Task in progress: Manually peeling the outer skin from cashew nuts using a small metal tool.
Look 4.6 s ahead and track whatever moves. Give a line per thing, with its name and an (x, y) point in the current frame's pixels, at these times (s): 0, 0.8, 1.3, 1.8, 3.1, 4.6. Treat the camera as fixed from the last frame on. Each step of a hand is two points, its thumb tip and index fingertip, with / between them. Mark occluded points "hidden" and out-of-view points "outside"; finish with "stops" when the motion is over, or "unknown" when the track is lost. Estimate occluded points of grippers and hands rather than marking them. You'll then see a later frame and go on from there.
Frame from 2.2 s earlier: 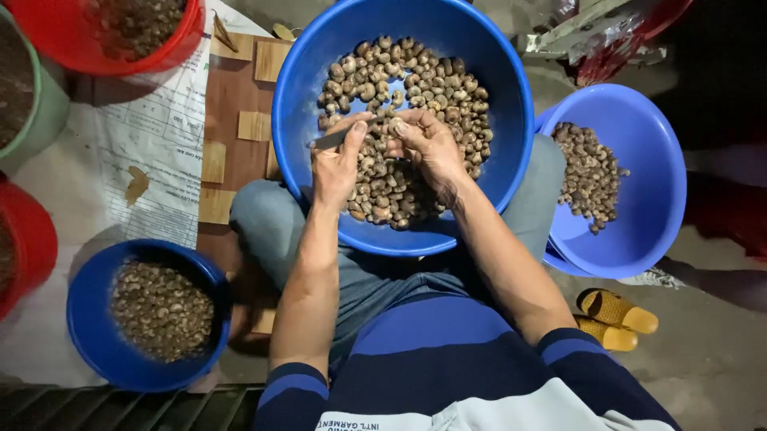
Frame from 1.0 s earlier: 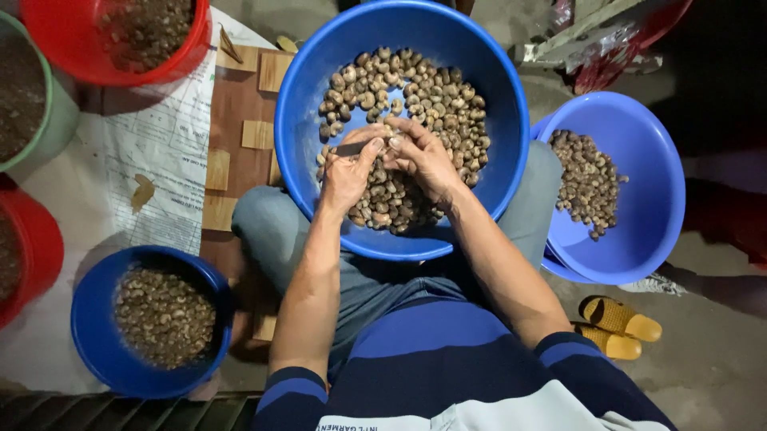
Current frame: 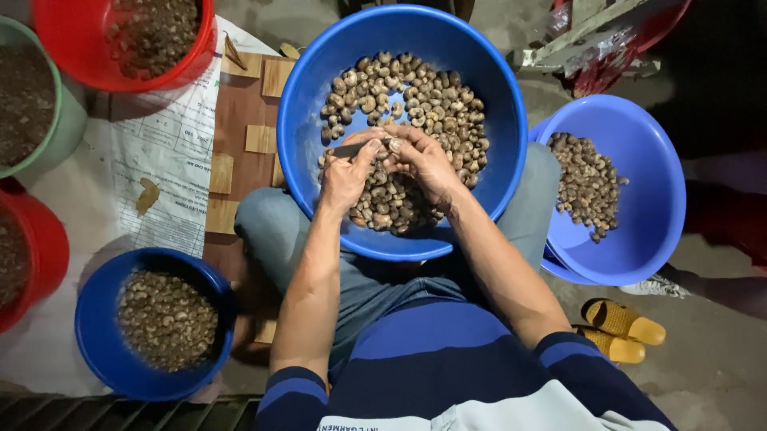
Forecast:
small metal peeling knife: (354, 148) (350, 148) (348, 149) (349, 149) (355, 150) (327, 142)
cashew nut: (388, 142) (388, 137) (386, 138) (387, 138) (389, 138) (524, 126)
left hand: (378, 140)/(385, 133) (373, 139)/(381, 132) (374, 138)/(380, 132) (373, 137)/(379, 132) (378, 140)/(384, 133) (344, 126)/(354, 122)
right hand: (393, 142)/(386, 129) (392, 142)/(388, 128) (391, 142)/(388, 127) (392, 143)/(389, 130) (395, 137)/(389, 130) (518, 126)/(528, 123)

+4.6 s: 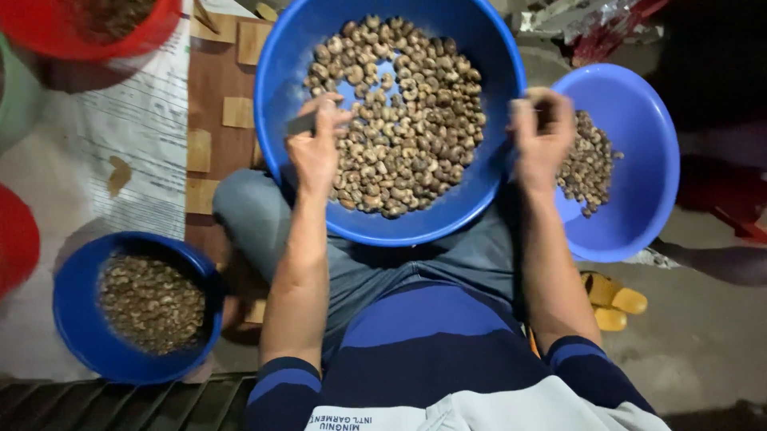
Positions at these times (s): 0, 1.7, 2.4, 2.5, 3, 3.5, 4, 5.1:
small metal peeling knife: (309, 121) (241, 123) (328, 123) stops
left hand: (327, 103)/(338, 98) (251, 99)/(262, 84) (354, 105)/(361, 95) (356, 107)/(366, 97) (360, 113)/(371, 105) (359, 112)/(370, 104) stops
right hand: (518, 101)/(529, 98) (342, 94)/(338, 90) (371, 112)/(372, 91) (370, 118)/(373, 90) (376, 118)/(379, 96) (374, 119)/(378, 100) (371, 122)/(377, 103) (380, 115)/(369, 112)

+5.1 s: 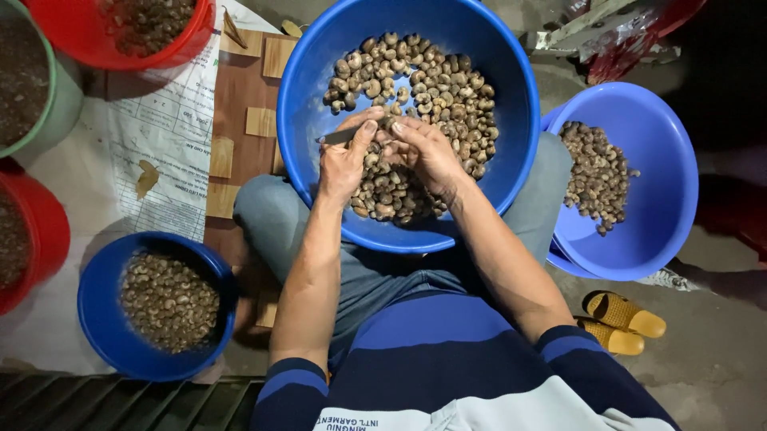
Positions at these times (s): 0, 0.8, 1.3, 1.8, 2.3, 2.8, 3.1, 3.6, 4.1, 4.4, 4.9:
small metal peeling knife: (348, 134) (351, 136) (349, 136) (341, 132) (302, 126) (279, 131) (268, 132) (270, 131) (331, 129) (353, 136) (351, 137)
left hand: (374, 122)/(382, 113) (379, 126)/(386, 115) (377, 124)/(385, 114) (365, 118)/(373, 110) (314, 108)/(324, 97) (288, 111)/(296, 96) (276, 111)/(287, 95) (279, 111)/(290, 97) (353, 112)/(362, 103) (381, 123)/(389, 114) (377, 124)/(386, 117)
right hand: (395, 126)/(385, 123) (394, 131)/(383, 120) (394, 132)/(386, 125) (402, 125)/(397, 120) (603, 143)/(606, 147) (592, 109)/(605, 102) (396, 101)/(390, 82) (340, 118)/(331, 103) (392, 122)/(392, 107) (391, 127)/(393, 112) (390, 134)/(397, 114)

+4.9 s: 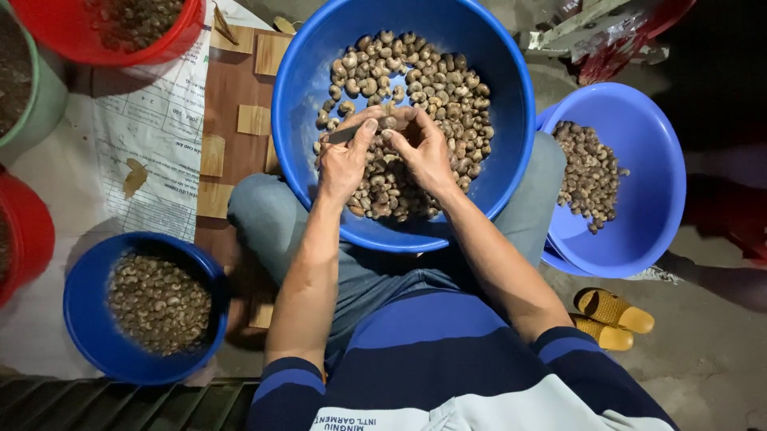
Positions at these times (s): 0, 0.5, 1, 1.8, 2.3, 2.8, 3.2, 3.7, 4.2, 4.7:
small metal peeling knife: (349, 134) (345, 134) (342, 132) (346, 138) (291, 124) (284, 129) (269, 126) (266, 127) (284, 123) (332, 133)
cashew nut: (387, 123) (386, 123) (386, 121) (392, 124) (596, 101) hidden hidden hidden hidden hidden
left hand: (375, 122)/(384, 114) (375, 123)/(383, 115) (373, 121)/(382, 113) (379, 125)/(388, 116) (306, 108)/(314, 96) (298, 110)/(307, 95) (280, 108)/(288, 91) (275, 110)/(289, 93) (295, 108)/(308, 98) (359, 117)/(367, 107)
right hand: (388, 131)/(395, 112) (387, 132)/(394, 116) (388, 131)/(392, 118) (404, 123)/(384, 130) (587, 109)/(589, 105) (564, 168)/(565, 178) (573, 123)/(578, 114) (368, 136)/(360, 124) (348, 123)/(344, 112) (393, 127)/(392, 111)

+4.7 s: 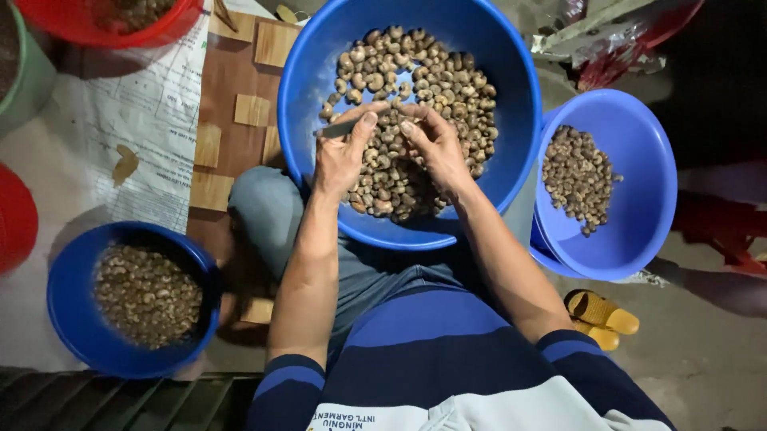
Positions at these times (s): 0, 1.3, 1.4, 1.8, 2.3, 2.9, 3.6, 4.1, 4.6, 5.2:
small metal peeling knife: (345, 127) (370, 139) (373, 139) (367, 138) (364, 138) (345, 128) (316, 119) stops
cashew nut: (399, 117) (411, 136) (412, 137) (410, 134) (411, 126) (500, 117) hidden hidden hidden hidden
left hand: (373, 111)/(382, 102) (406, 136)/(416, 129) (406, 135)/(416, 130) (398, 128)/(409, 122) (397, 130)/(407, 119) (370, 115)/(381, 108) (335, 104)/(341, 96) stops
right hand: (404, 123)/(403, 108) (403, 146)/(415, 124) (403, 146)/(414, 124) (404, 144)/(411, 128) (424, 128)/(401, 130) (514, 116)/(505, 114) (581, 157)/(617, 161) (448, 189)/(451, 163) (436, 202)/(433, 179) (432, 205)/(431, 185)

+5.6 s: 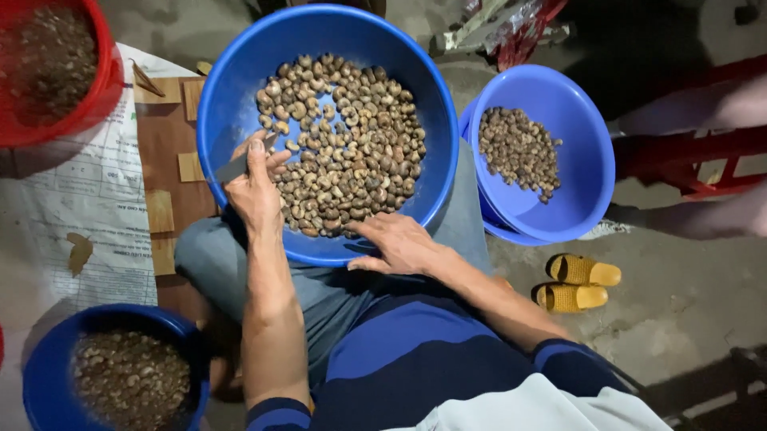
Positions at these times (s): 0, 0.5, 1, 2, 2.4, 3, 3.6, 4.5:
small metal peeling knife: (241, 163) (241, 165) (235, 161) (183, 174) (190, 174) (205, 168) (274, 165) (275, 167)
cashew nut: hidden hidden hidden hidden hidden (273, 154) (314, 146) (318, 149)
left hand: (257, 149)/(262, 139) (255, 146)/(260, 137) (247, 140)/(254, 131) (187, 153)/(196, 138) (194, 154)/(206, 138) (212, 149)/(224, 137) (293, 146)/(302, 135) (296, 150)/(308, 141)
right hand: (351, 268)/(348, 227) (361, 269)/(364, 255) (354, 265)/(356, 257) (322, 208)/(310, 189) (263, 167)/(260, 159) (272, 155)/(271, 154) (317, 155)/(314, 137) (320, 159)/(323, 143)

